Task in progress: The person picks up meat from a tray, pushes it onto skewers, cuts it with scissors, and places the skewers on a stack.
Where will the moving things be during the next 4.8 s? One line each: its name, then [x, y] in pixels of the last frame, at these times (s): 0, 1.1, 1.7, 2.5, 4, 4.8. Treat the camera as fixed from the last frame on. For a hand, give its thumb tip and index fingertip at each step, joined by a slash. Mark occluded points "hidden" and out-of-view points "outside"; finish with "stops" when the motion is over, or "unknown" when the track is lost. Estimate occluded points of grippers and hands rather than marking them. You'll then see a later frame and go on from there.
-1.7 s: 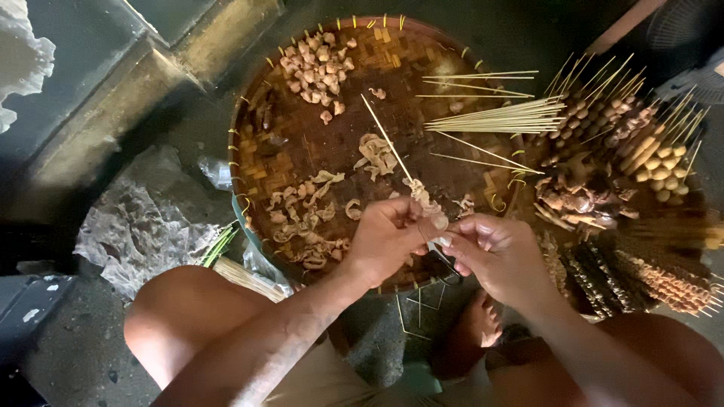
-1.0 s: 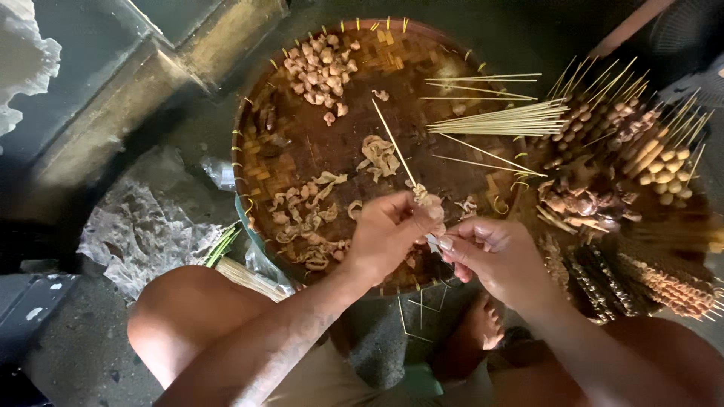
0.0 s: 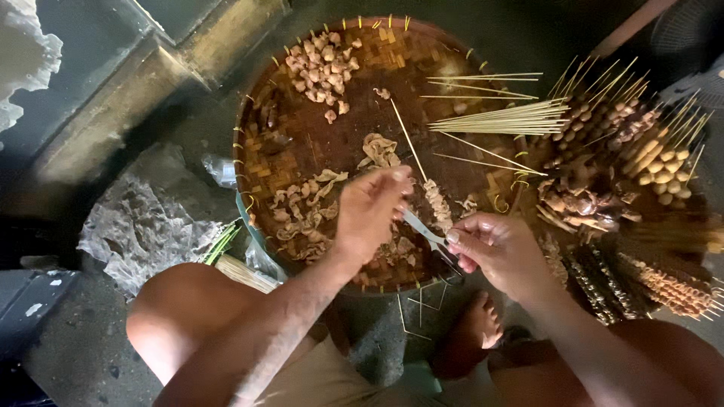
bamboo skewer with meat: [432, 192] [457, 190] [467, 177] [477, 177] [443, 223] [443, 223]
left hand: [401, 173]/[410, 175] [380, 213]/[384, 206] [434, 230]/[434, 231] [386, 199]/[388, 201] [362, 137]/[356, 121] [361, 138]/[353, 121]
right hand: [450, 235]/[450, 237] [477, 231]/[478, 231] [485, 223]/[486, 219] [491, 221]/[493, 221] [478, 272]/[476, 275] [479, 273]/[475, 273]

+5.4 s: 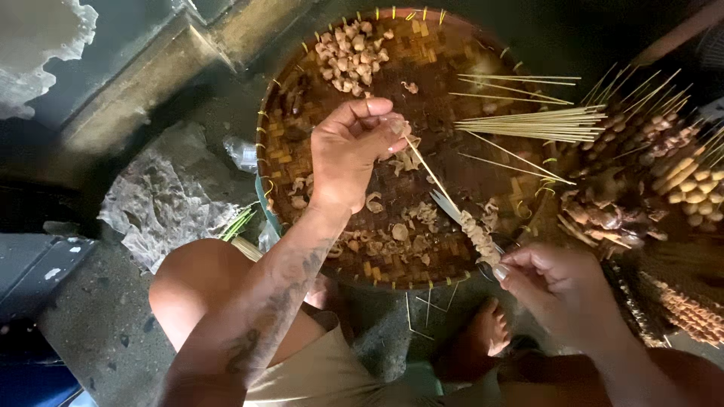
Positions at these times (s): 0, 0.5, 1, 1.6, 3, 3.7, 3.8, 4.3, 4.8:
bamboo skewer with meat: [467, 222] [470, 220] [467, 219] [462, 211] [484, 196] [477, 193] [479, 189] [478, 170] [448, 194]
small piece of meat: [400, 128] [406, 131] [409, 141] [442, 169] [481, 184] [474, 183] [475, 179] [479, 159] [448, 194]
long strip of meat: hidden hidden hidden hidden [406, 150] [402, 157] [407, 170] [466, 213] [436, 179]
left hand: [396, 126]/[389, 107] [404, 131]/[397, 114] [405, 138]/[403, 122] [444, 170]/[449, 181] [407, 165]/[399, 154] [400, 153]/[404, 148] [410, 157]/[417, 152] [468, 214]/[460, 204] [460, 206]/[469, 199]
right hand: [504, 275]/[501, 271] [504, 270]/[499, 268] [501, 270]/[498, 269] [485, 262]/[486, 262] [504, 249]/[502, 251] [497, 244]/[495, 247] [496, 248]/[496, 255] [484, 227]/[480, 224] [477, 244]/[478, 242]

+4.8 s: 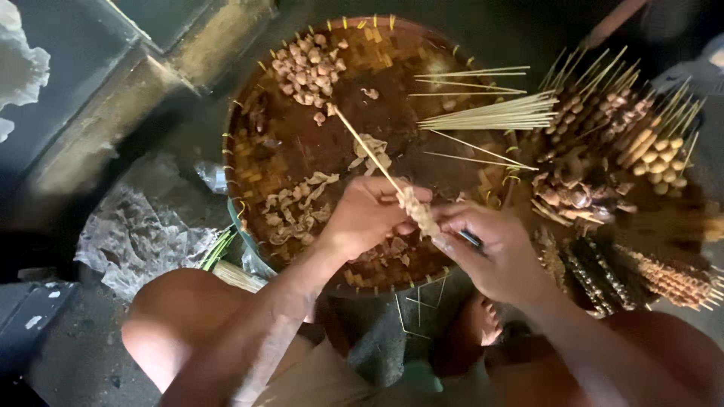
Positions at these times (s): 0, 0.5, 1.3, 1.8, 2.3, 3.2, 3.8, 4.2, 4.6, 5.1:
bamboo skewer with meat: [405, 197] [431, 207] [414, 213] [414, 210] [408, 216] [410, 210] [409, 210] [404, 214] [409, 210] [403, 215]
small piece of meat: [405, 197] [429, 201] [417, 215] [415, 211] [409, 218] [413, 212] [410, 212] [404, 216] [411, 212] [405, 217]
long strip of meat: [393, 183] [357, 152] [345, 140] [356, 147] [359, 152] [357, 151] [363, 150] [357, 154] [357, 148] [357, 158]
left hand: [419, 206]/[428, 198] [357, 148]/[353, 127] [340, 135]/[335, 119] [346, 143]/[347, 126] [340, 139]/[343, 127] [349, 140]/[337, 128] [349, 146]/[347, 134] [341, 132]/[340, 125] [343, 134]/[341, 120] [341, 135]/[350, 128]
right hand: [439, 241]/[440, 239] [465, 259]/[462, 262] [458, 267]/[457, 271] [451, 261]/[450, 263] [449, 268]/[446, 267] [448, 263]/[446, 264] [443, 263]/[442, 263] [443, 266]/[441, 267] [446, 264]/[446, 265] [443, 268]/[440, 268]

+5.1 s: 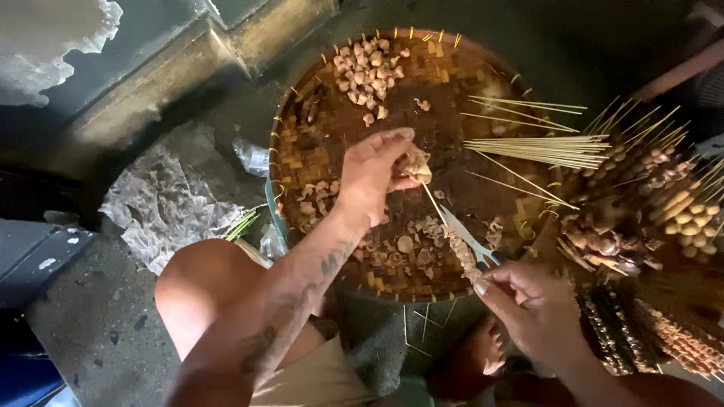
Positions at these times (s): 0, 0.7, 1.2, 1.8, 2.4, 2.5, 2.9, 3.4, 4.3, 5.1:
left hand: [406, 140]/[414, 135] [408, 143]/[410, 133] [410, 151]/[414, 141] [397, 137]/[389, 123] [412, 144]/[403, 124] [413, 146]/[404, 127] [408, 144]/[409, 132] [405, 142]/[399, 126] [414, 147]/[407, 131] [413, 149]/[408, 130]

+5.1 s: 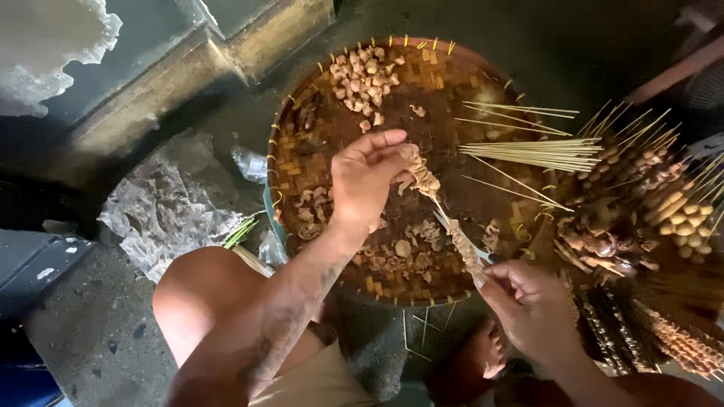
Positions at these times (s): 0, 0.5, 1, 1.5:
left hand: [409, 154]/[404, 135] [401, 145]/[399, 128] [403, 150]/[390, 127] [424, 167]/[411, 140]

